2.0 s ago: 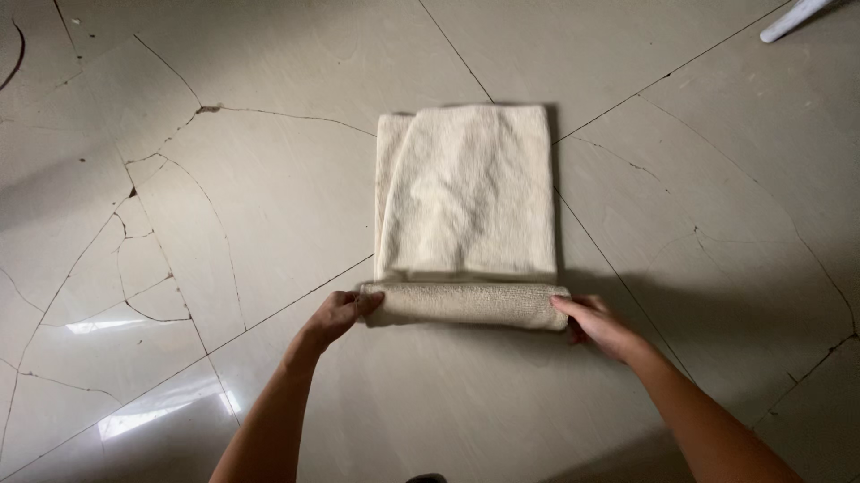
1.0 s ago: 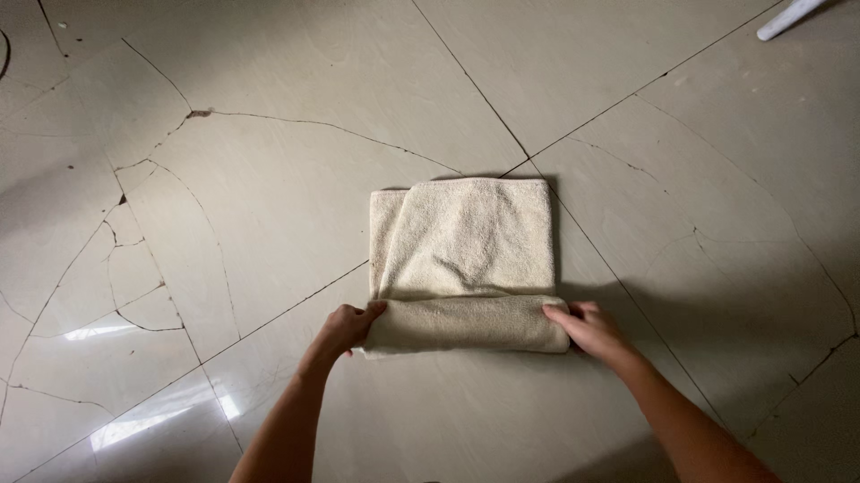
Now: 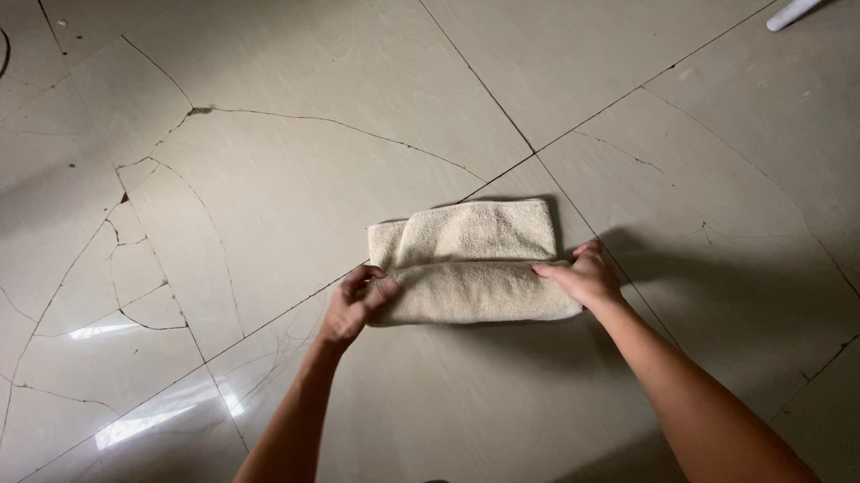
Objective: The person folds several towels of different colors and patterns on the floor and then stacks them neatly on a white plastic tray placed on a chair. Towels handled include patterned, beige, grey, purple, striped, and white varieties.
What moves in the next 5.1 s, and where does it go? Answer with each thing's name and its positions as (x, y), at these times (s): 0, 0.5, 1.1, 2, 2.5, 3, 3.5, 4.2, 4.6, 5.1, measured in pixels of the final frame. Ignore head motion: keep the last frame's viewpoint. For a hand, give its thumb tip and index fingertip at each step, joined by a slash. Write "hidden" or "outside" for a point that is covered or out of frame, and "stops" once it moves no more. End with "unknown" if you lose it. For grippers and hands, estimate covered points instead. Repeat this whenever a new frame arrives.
beige towel: (470, 268) (464, 277) (453, 261) (524, 310) hidden hidden hidden hidden hidden hidden
left hand: (394, 289)/(379, 276) (388, 300)/(379, 308) (443, 247)/(422, 235) (493, 264)/(499, 259) unknown
right hand: (536, 267)/(579, 252) (536, 267)/(558, 259) (509, 220)/(531, 232) (582, 179)/(534, 182) unknown

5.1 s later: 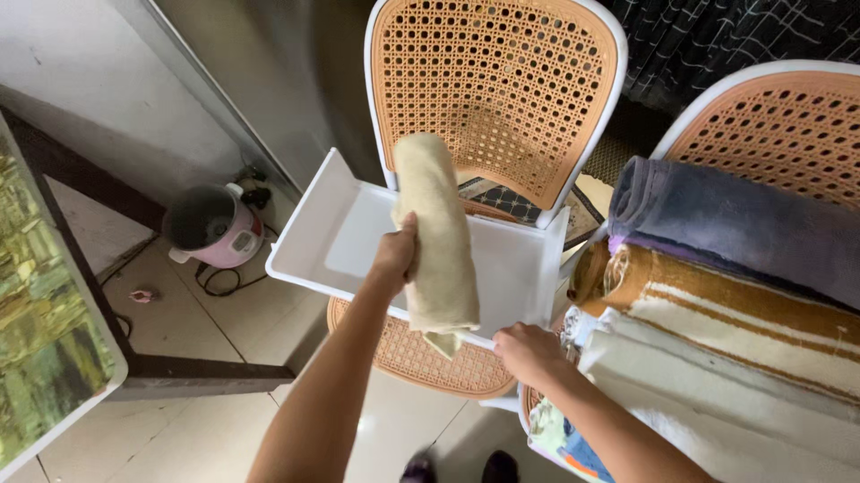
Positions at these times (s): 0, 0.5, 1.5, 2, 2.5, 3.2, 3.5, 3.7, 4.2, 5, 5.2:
beige towel: (435, 236) (481, 235) (440, 290) (444, 311) (465, 282) stops
white plastic tray: (410, 258) (429, 250) stops
grey-blue towel: (739, 225) (739, 225) (739, 225) (739, 225) (768, 223) (807, 241) (804, 255) (815, 254) (813, 231) (829, 216) (842, 227)
left hand: (411, 210)/(420, 245) (453, 219)/(465, 240) (462, 320)/(476, 277) (438, 373)/(467, 325) (498, 309)/(480, 257) (678, 189)/(596, 160) (663, 186)/(616, 193) (666, 180)/(637, 208) (674, 142)/(634, 168) (694, 130)/(675, 152) (674, 147)/(644, 159)
right hand: (500, 348)/(504, 353) (534, 283)/(527, 280) (507, 335)/(490, 302) (641, 199)/(642, 190) (733, 276)/(759, 175) outside outside outside outside outside outside

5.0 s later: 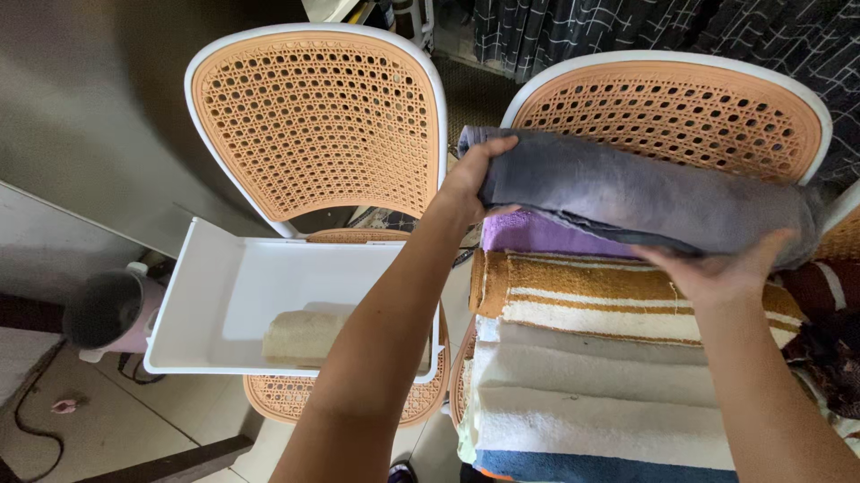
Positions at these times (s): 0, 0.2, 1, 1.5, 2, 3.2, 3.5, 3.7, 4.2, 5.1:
grey-blue towel: (638, 196) (646, 206) (331, 247) (328, 286) (342, 283) stops
mustard and white striped towel: (632, 298) (632, 298) (632, 298) (632, 298) (632, 298) (664, 304) (675, 292) (664, 285) (640, 280) (371, 306)
left hand: (514, 140)/(515, 158) (500, 160)/(492, 169) (240, 247)/(248, 258) (255, 285)/(250, 295) (274, 286)/(262, 296) (560, 259)/(528, 276) (588, 249)/(562, 250) (574, 228)/(544, 226) (534, 220)/(538, 238) (271, 285)/(285, 273)
right hand: (798, 234)/(711, 243) (811, 225)/(763, 223) (459, 230)/(467, 226) (432, 278)/(436, 273) (436, 271)/(449, 284) (617, 335)/(615, 265) (624, 327)/(639, 251) (716, 259)/(745, 214) (824, 304)/(771, 321) (492, 305)/(488, 282)

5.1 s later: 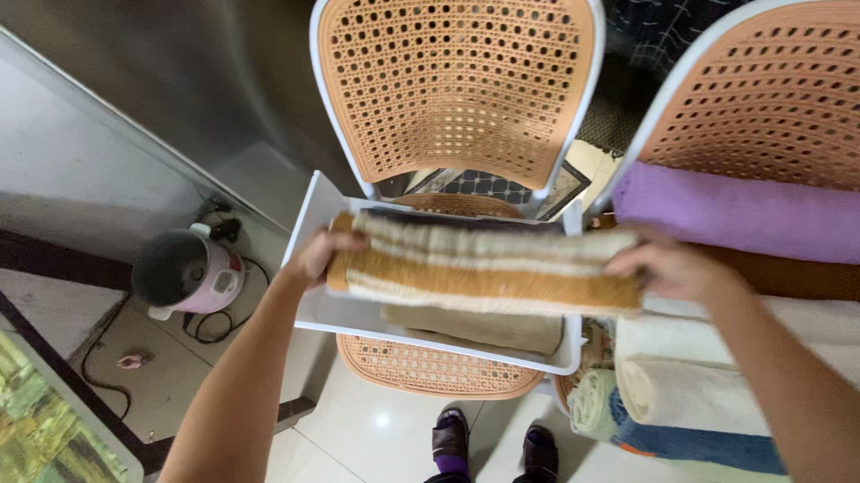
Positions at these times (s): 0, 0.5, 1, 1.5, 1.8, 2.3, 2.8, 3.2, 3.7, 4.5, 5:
mustard and white striped towel: (484, 266) (452, 319) (440, 315) (457, 303) stops
purple towel: (739, 215) (739, 215) (739, 215) (758, 217) (743, 220) (739, 220) (714, 179) (503, 202) (468, 259) (451, 256) (445, 240)
left hand: (364, 243)/(368, 233) (371, 299)/(348, 242) (480, 357)/(491, 287) (561, 227)/(520, 208) (604, 164)/(566, 179) (658, 194)/(595, 207) (579, 152)/(573, 149) (376, 188)/(387, 177) (377, 249)/(340, 226) (463, 321)/(473, 230) (451, 315)/(470, 214)
right hand: (605, 269)/(591, 247) (551, 325)/(525, 297) (543, 325)/(525, 293) (764, 248)/(754, 175) (771, 205)/(790, 180) outside outside (640, 178)/(613, 161) (557, 252)/(540, 240) (574, 269)/(582, 263) (575, 248)/(574, 254)

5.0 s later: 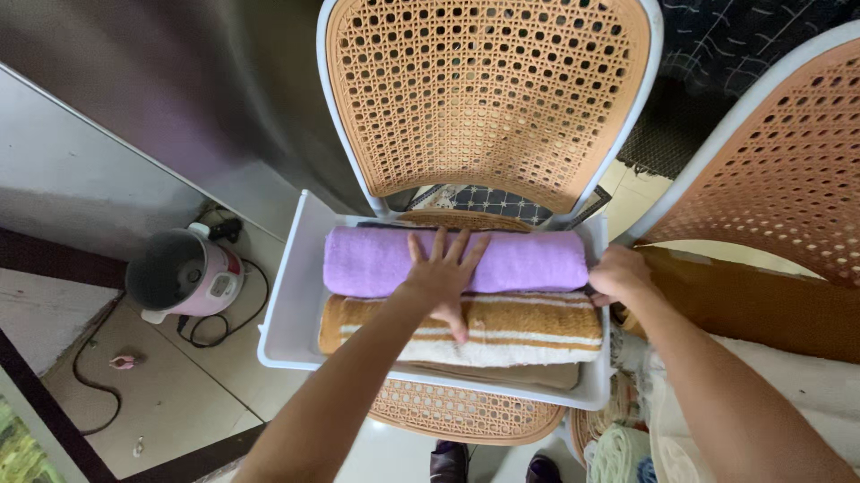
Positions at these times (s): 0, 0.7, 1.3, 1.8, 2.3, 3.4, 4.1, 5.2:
white plastic tray: (437, 306) (435, 293) (439, 292) (447, 297) (464, 310) stops
purple towel: (454, 262) (456, 261) (461, 266) (472, 276) (486, 285) stops
white towel: (766, 449) (766, 449) (766, 449) (766, 449) (766, 449) (828, 392) outside (742, 234)
blue towel with orange patches: (646, 471) (646, 471) (646, 471) (646, 471) (646, 471) (646, 471) outside (469, 251)
left hand: (458, 348)/(484, 235) (530, 305)/(527, 224) (507, 348)/(530, 293) (523, 369)/(549, 304) (572, 295)/(556, 246) (697, 337)/(675, 323) outside (439, 286)/(444, 229)
right hand: (596, 274)/(595, 280) (544, 397)/(549, 373) (547, 392)/(553, 389) (547, 396)/(562, 377) (772, 336)/(765, 320) (844, 455)/(803, 351) outside (749, 268)/(749, 210)

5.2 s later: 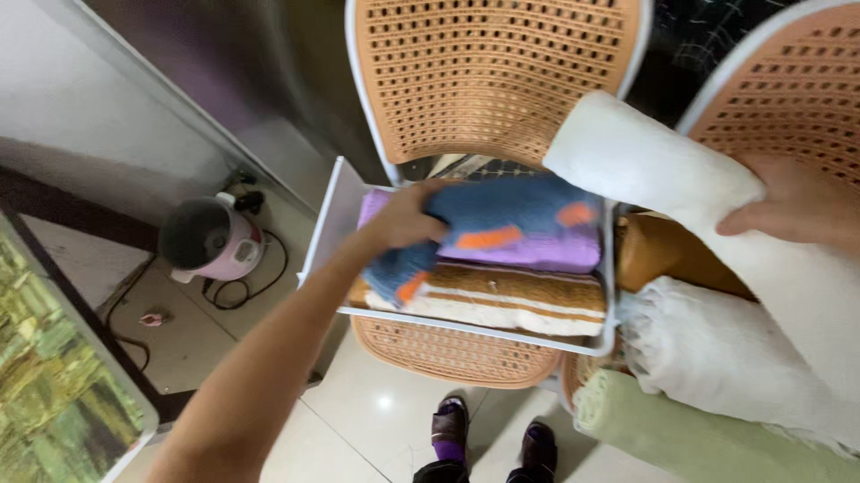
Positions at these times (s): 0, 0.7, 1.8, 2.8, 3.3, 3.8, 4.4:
white towel: (726, 215) (529, 250) (395, 251) (373, 249) (408, 242) (565, 172) (619, 161)
blue towel with orange patches: (470, 221) (341, 234) (344, 264) (344, 270) (337, 267) (348, 192) (471, 241)
left hand: (440, 237)/(447, 189) (339, 244)/(332, 197) (350, 252)/(361, 212) (379, 251)/(366, 244) (348, 253)/(347, 237) (352, 178)/(369, 153) (416, 266)/(442, 256)
right hand: (722, 234)/(727, 184) (504, 235)/(519, 177) (384, 242)/(407, 180) (387, 248)/(398, 242) (409, 201)/(404, 208) (542, 141)/(538, 117) (574, 147)/(565, 101)

